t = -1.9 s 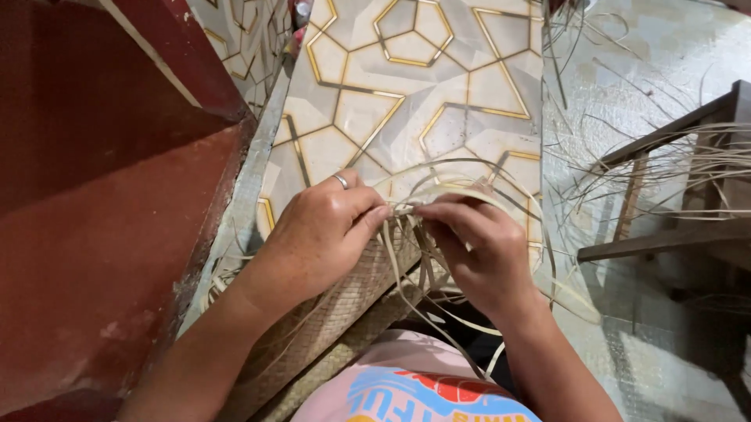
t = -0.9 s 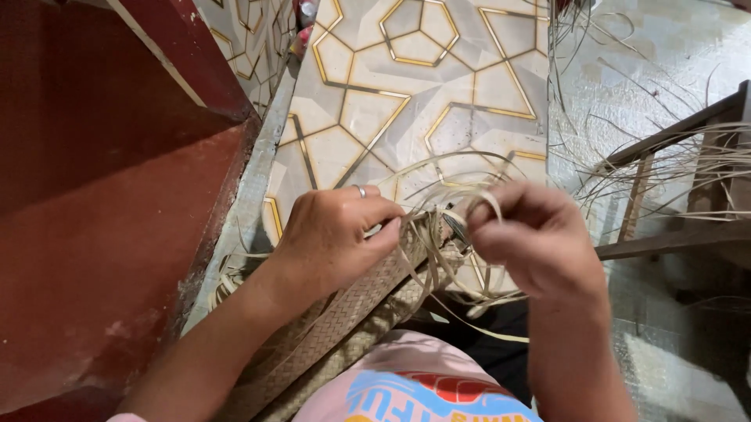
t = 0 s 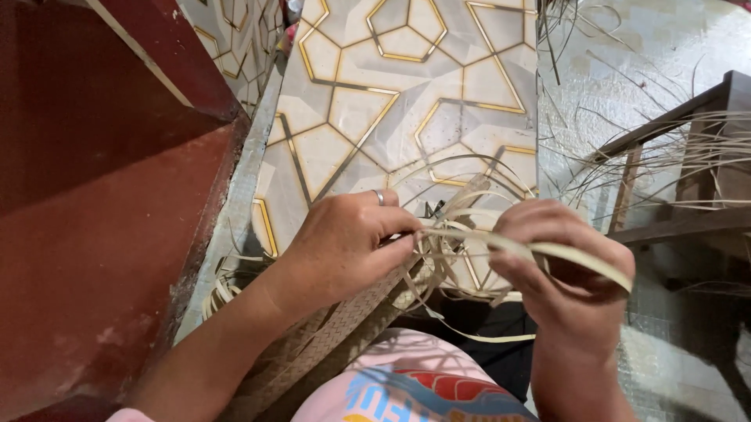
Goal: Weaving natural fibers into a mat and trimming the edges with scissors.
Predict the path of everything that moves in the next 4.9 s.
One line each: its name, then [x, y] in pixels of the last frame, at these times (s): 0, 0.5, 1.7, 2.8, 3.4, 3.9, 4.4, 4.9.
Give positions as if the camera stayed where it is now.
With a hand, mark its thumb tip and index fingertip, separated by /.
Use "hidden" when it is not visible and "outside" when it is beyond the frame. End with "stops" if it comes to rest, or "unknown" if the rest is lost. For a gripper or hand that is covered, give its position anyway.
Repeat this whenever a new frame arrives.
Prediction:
woven fiber mat with loose strands: [350, 319] [349, 328] [359, 322] [359, 351] [374, 337] [375, 322] [359, 347] [367, 306]
left hand: [411, 237]/[422, 232] [404, 226]/[415, 231] [422, 238]/[430, 232] [433, 261]/[439, 253] [432, 253]/[419, 253] [447, 245]/[442, 260] [438, 246]/[436, 252] [428, 221]/[407, 240]
right hand: [489, 258]/[500, 246] [435, 260]/[431, 254] [454, 300]/[469, 289] [528, 275]/[533, 241] [483, 308]/[469, 273] [525, 269]/[523, 246] [434, 194]/[443, 215] [459, 212]/[460, 204]

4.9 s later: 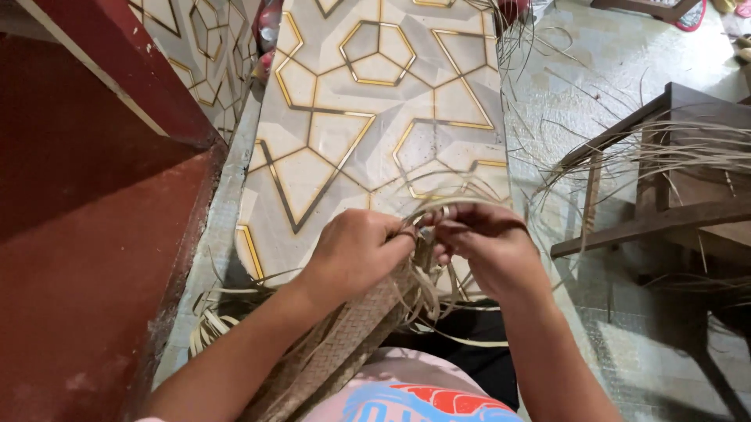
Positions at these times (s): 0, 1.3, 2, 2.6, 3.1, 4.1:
woven fiber mat with loose strands: [358, 322] [321, 344] [331, 335] [327, 333] [346, 343] [344, 319]
left hand: [411, 236]/[393, 255] outside [365, 213]/[373, 170] [353, 216]/[347, 212] [354, 226]/[375, 230] [410, 234]/[391, 230]
right hand: [439, 225]/[440, 218] [393, 243]/[394, 237] [379, 246]/[382, 246] [386, 222]/[392, 217] [426, 221]/[411, 217] [419, 215]/[424, 220]

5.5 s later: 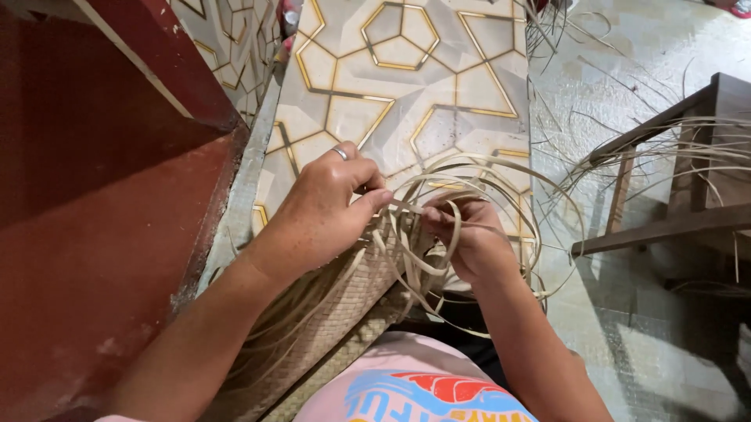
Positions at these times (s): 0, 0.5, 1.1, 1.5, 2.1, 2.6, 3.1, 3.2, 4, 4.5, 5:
woven fiber mat with loose strands: [346, 300] [348, 308] [345, 316] [345, 327] [344, 320] [344, 323] [349, 348] [349, 351] [341, 330] [347, 330] [351, 328]
left hand: [388, 197]/[381, 201] [392, 215]/[391, 228] [391, 224]/[403, 229] [389, 237]/[402, 235] [364, 227]/[398, 232] [416, 241]/[407, 241] [420, 238]/[415, 240] [410, 238]/[414, 235] [411, 230]/[421, 224] [420, 232]/[420, 231] [428, 233]/[426, 232]
right hand: [423, 212]/[428, 213] [435, 223]/[437, 215] [421, 239]/[428, 219] [436, 248]/[439, 228] [429, 229]/[429, 228] [421, 282]/[418, 263] [429, 276]/[437, 269] [451, 258]/[451, 261] [439, 270]/[443, 269] [433, 283]/[437, 276] [442, 278]/[435, 284]

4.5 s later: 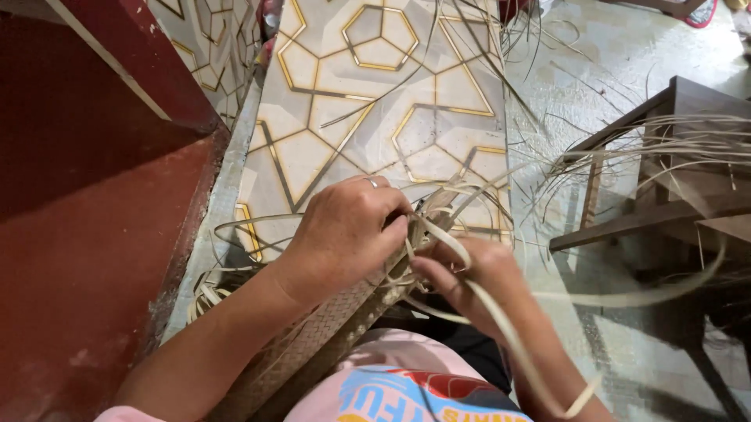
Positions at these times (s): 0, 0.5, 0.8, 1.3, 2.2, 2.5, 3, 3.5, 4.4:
woven fiber mat with loose strands: [334, 314] [338, 312] [338, 313] [345, 312] [345, 311] [341, 313] [340, 336] [349, 317] [353, 306]
left hand: [403, 216]/[403, 216] [410, 217]/[408, 217] [398, 211]/[406, 221] [417, 219]/[420, 214] [416, 225]/[415, 229] [420, 219]/[420, 221] [427, 217]/[427, 220] [428, 221]/[413, 219] [425, 208]/[419, 205]
right hand: [417, 266]/[421, 260] [425, 261]/[419, 268] [436, 245]/[425, 250] [485, 203]/[511, 166] [445, 259]/[439, 245] [437, 262]/[433, 255] [438, 236]/[435, 244] [560, 250]/[610, 213] [433, 266]/[434, 230]

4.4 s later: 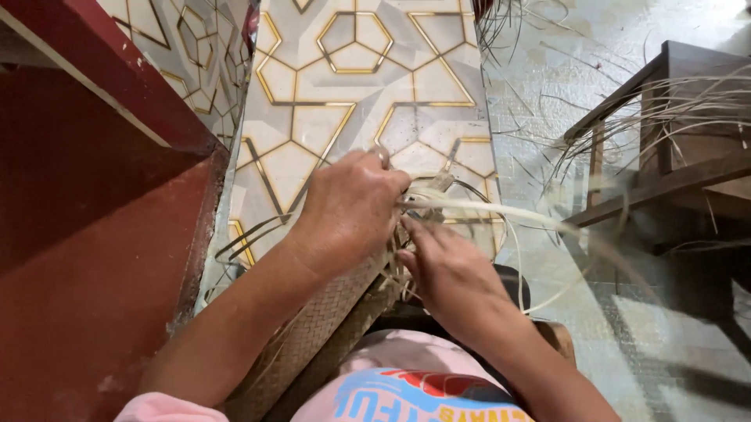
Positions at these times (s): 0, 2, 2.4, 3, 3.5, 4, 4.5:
woven fiber mat with loose strands: [331, 307] [352, 277] [345, 280] [338, 282] [338, 277] [324, 255] [377, 270]
left hand: [393, 204]/[387, 202] outside/[447, 0] [409, 206]/[355, 195] [393, 87]/[382, 71] [407, 88]/[411, 84] [449, 235]/[453, 253] [308, 305]/[316, 302]
right hand: [407, 260]/[406, 224] [414, 210]/[411, 197] [420, 169]/[419, 124] [402, 104]/[400, 97] [405, 93]/[406, 114] [429, 180]/[432, 102] [564, 294]/[550, 295]

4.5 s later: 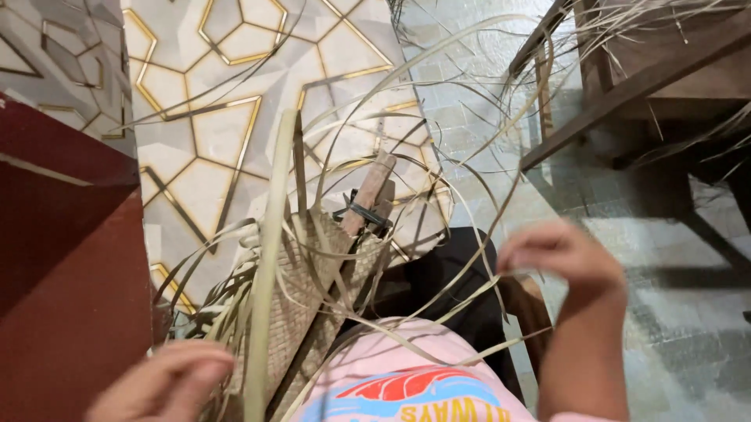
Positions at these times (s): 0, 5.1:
woven fiber mat with loose strands: [299, 299] [174, 334]
left hand: [218, 370]/[233, 358] [247, 384]/[269, 337]
right hand: [512, 266]/[499, 268] [530, 365]/[531, 373]

